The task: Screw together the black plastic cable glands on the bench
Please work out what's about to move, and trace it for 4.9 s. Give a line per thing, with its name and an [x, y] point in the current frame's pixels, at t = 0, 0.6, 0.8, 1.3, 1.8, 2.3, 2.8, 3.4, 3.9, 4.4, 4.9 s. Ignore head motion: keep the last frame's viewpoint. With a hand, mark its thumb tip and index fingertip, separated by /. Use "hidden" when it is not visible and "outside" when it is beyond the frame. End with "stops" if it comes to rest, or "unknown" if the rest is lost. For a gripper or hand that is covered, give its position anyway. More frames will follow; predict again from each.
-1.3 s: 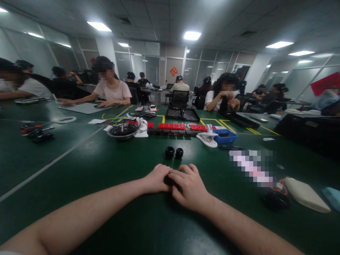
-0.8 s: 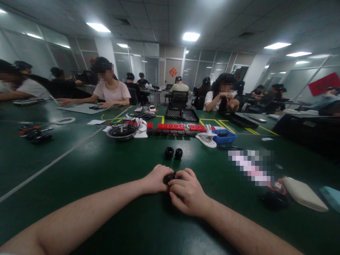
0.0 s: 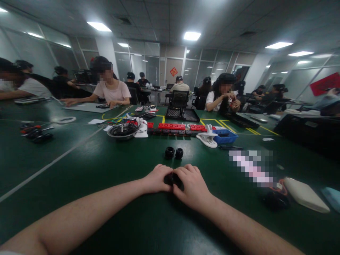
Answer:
right hand: [229, 183]/[225, 174] [223, 191]/[219, 183] [223, 192]/[222, 191] [228, 177]/[232, 168] [229, 182]/[225, 173] [227, 192]/[226, 194] [231, 185]/[235, 187] [228, 181]/[227, 173] [229, 190]/[224, 189] [230, 191]/[229, 195] [226, 181]/[231, 170]

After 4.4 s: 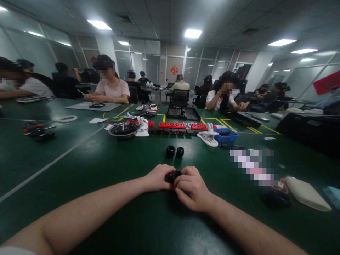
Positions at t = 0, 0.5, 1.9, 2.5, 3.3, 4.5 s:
right hand: [231, 189]/[231, 193] [227, 179]/[232, 168] [231, 174]/[233, 167] [231, 181]/[226, 172] [229, 192]/[229, 196] [228, 187]/[223, 182]

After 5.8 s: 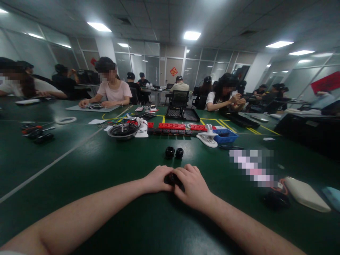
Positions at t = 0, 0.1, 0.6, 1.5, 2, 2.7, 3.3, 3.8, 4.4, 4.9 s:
right hand: [230, 184]/[225, 173] [229, 187]/[223, 174] [227, 191]/[222, 181] [228, 179]/[232, 169] [229, 183]/[228, 173] [223, 194]/[223, 193] [227, 180]/[232, 174] [229, 188]/[223, 179] [228, 191]/[227, 191] [227, 182]/[229, 173]

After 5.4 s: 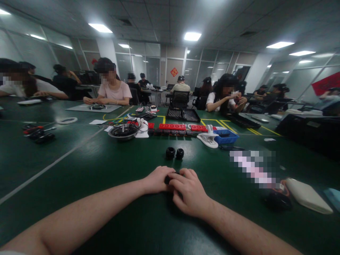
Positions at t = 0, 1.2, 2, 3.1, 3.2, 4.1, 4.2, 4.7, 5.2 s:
right hand: [229, 191]/[224, 186] [228, 180]/[230, 173] [227, 193]/[226, 194] [228, 181]/[230, 172] [229, 182]/[228, 173] [230, 194]/[227, 195] [230, 196]/[229, 198] [228, 180]/[231, 169] [229, 183]/[226, 172]

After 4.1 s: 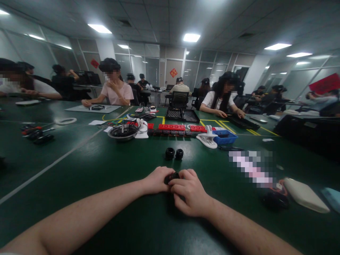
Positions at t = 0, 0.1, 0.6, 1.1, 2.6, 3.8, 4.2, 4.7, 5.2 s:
right hand: [229, 195]/[226, 196] [230, 196]/[229, 198] [227, 181]/[231, 170] [229, 184]/[225, 173] [229, 180]/[229, 173] [231, 182]/[235, 186] [227, 181]/[232, 173] [230, 186]/[223, 175] [227, 195]/[225, 193]

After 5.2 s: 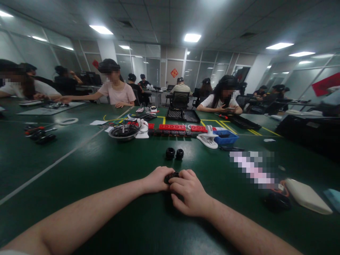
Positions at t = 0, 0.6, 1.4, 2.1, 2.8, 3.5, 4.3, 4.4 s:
right hand: [227, 194]/[225, 193] [226, 180]/[231, 168] [229, 190]/[223, 184] [230, 182]/[233, 178] [229, 183]/[225, 174] [228, 195]/[228, 196] [227, 182]/[228, 172] [229, 183]/[226, 173]

